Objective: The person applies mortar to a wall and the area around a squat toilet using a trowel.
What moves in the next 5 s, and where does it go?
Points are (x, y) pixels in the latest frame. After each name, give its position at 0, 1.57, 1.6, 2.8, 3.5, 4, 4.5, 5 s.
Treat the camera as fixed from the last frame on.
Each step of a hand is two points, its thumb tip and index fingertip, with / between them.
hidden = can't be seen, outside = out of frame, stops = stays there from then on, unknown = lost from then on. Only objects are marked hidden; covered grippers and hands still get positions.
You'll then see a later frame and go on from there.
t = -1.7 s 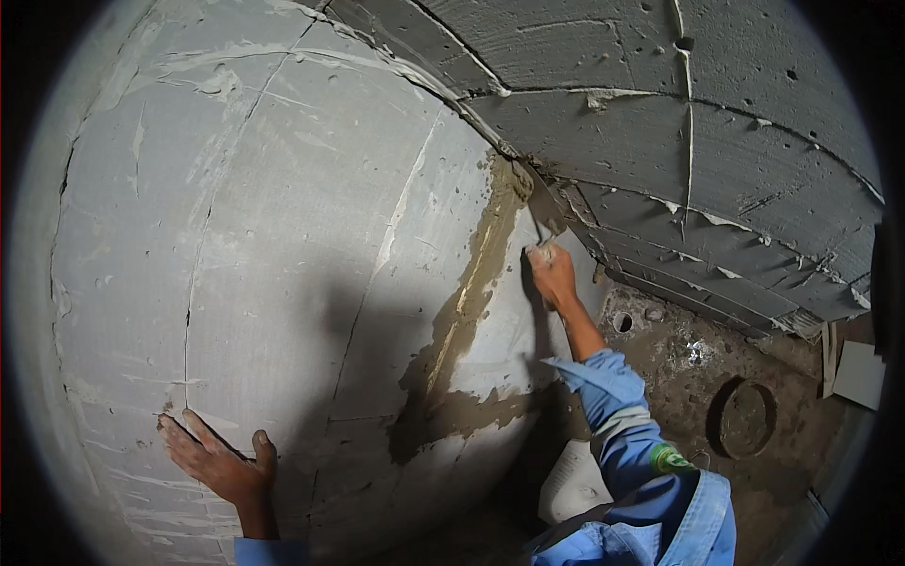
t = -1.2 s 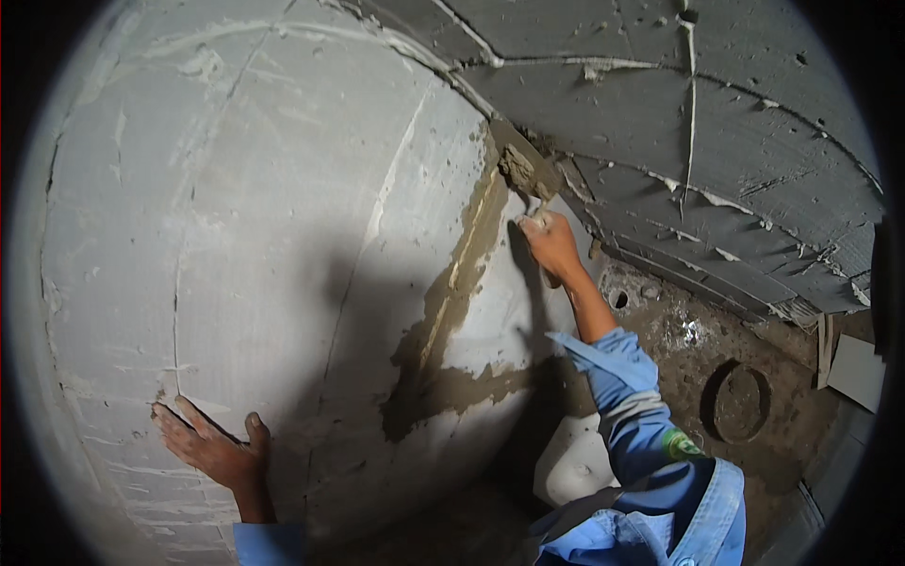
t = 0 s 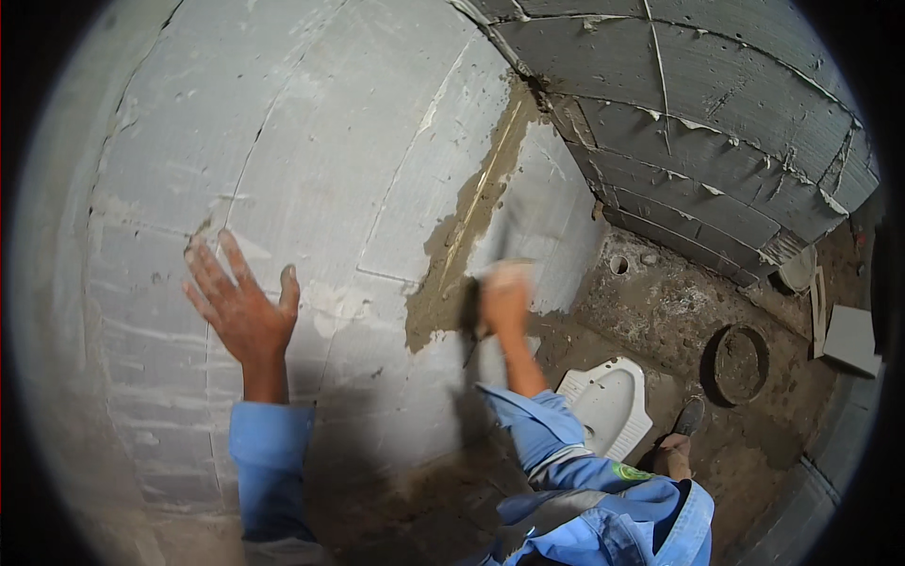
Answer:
metal trowel with wooden handle: (506, 255) (466, 337) (443, 330) (420, 346) (664, 349) hidden (829, 439) (847, 338)
left hand: (282, 272)/(224, 239) (290, 267)/(237, 228) (290, 267)/(237, 228) (290, 268)/(244, 226) (286, 265)/(240, 226) (295, 271)/(233, 227) (634, 484)/(618, 475) (752, 544)/(738, 545)
right hand: (484, 281)/(495, 284) (463, 371)/(472, 375) (439, 370)/(452, 374) (437, 369)/(441, 374) (658, 369)/(667, 370) (784, 536)/(783, 532) (814, 464)/(818, 466) (856, 358)/(853, 356)

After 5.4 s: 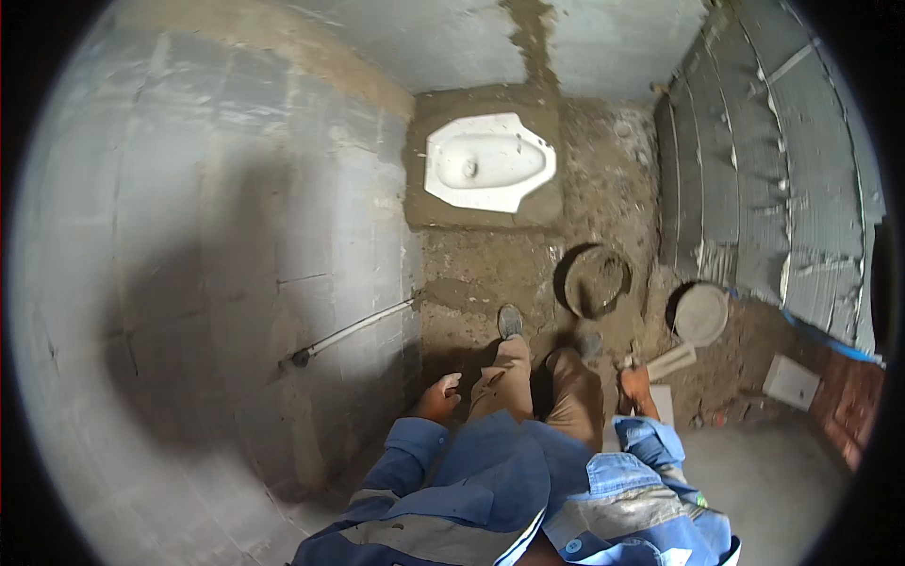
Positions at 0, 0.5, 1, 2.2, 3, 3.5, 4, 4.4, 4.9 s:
metal trowel with wooden handle: (629, 354) (608, 325) (590, 304) (403, 327) (425, 334) (442, 333) (447, 315) (436, 308) (412, 332)
left hand: (460, 393)/(461, 386) (439, 378)/(434, 373) (481, 398)/(474, 394) unknown
right hand: (627, 367)/(625, 365) (602, 349)/(608, 350) (580, 323)/(580, 323) (385, 347)/(395, 343) (412, 354)/(420, 353) (424, 353)/(432, 350) (425, 336)/(433, 335) (425, 330)/(430, 326) (394, 350)/(409, 352)

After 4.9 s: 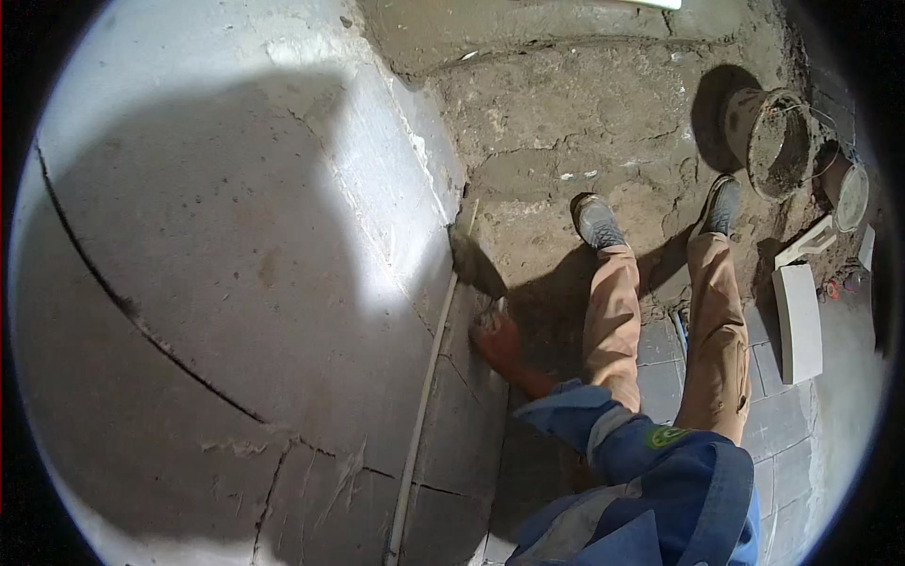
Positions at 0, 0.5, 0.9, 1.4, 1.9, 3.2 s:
metal trowel with wooden handle: (484, 276) (592, 289) (489, 319) (512, 238) (486, 286) (511, 189)
right hand: (473, 328)/(493, 311) (565, 366)/(566, 361) (465, 381)/(487, 362) (497, 284)/(505, 272) (482, 340)/(496, 331) (513, 233)/(524, 224)

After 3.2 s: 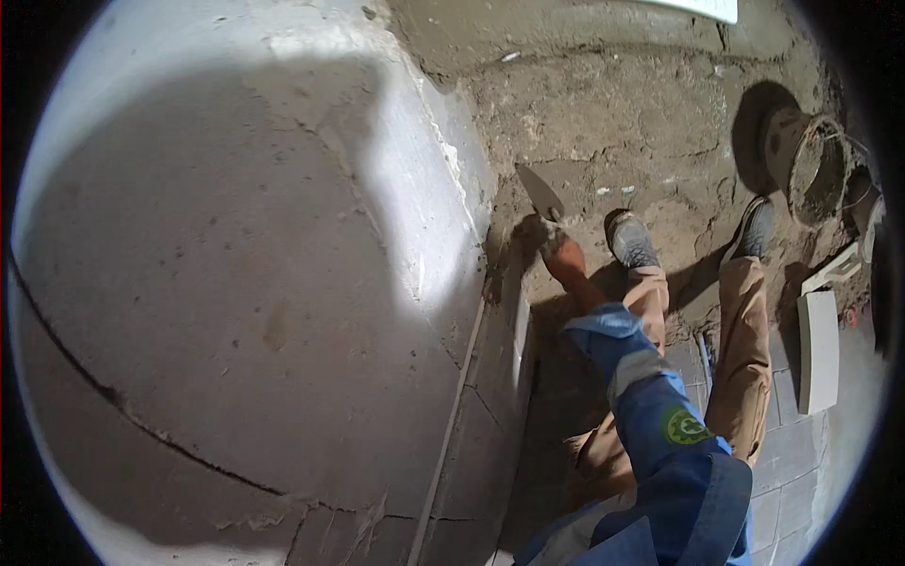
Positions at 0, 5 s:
metal trowel with wooden handle: (543, 200) (509, 354)
right hand: (544, 246)/(554, 237) (493, 437)/(518, 406)

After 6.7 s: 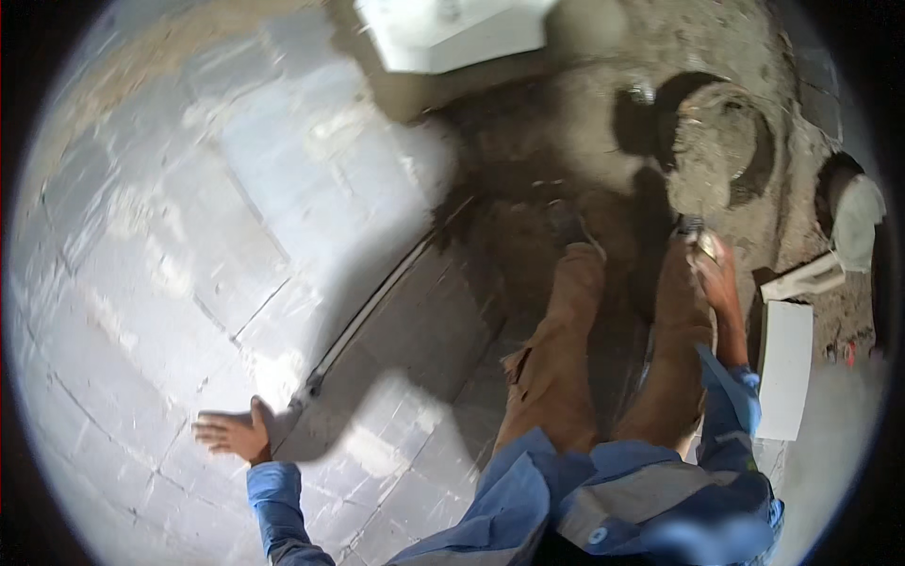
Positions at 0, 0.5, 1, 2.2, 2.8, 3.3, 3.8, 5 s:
metal trowel with wooden handle: (700, 191) (436, 264) (488, 229) (522, 272) (484, 260) (436, 289) (526, 275) (448, 279)
left hand: (252, 403)/(203, 417) (241, 440)/(210, 440) (248, 435)/(218, 439) (240, 444)/(210, 448) unknown
right hand: (694, 251)/(692, 238) (423, 323)/(433, 312) (481, 263)/(494, 257) (480, 311)/(486, 306) (473, 291)/(486, 291) (429, 332)/(440, 324) (500, 328)/(509, 323) (437, 322)/(449, 313)

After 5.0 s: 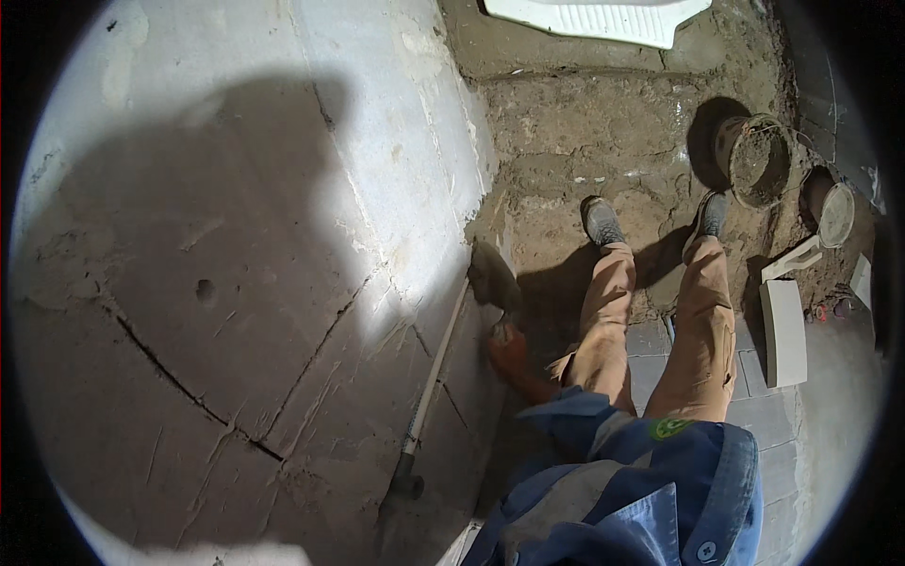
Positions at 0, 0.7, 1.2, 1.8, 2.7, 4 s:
metal trowel with wooden handle: (496, 286) (663, 272) (512, 268) (486, 271) (525, 190) (477, 310)
right hand: (489, 341)/(498, 328) (621, 318)/(626, 311) (532, 339)/(537, 321) (477, 334)/(488, 318) (524, 228)/(531, 229) (477, 375)/(495, 353)

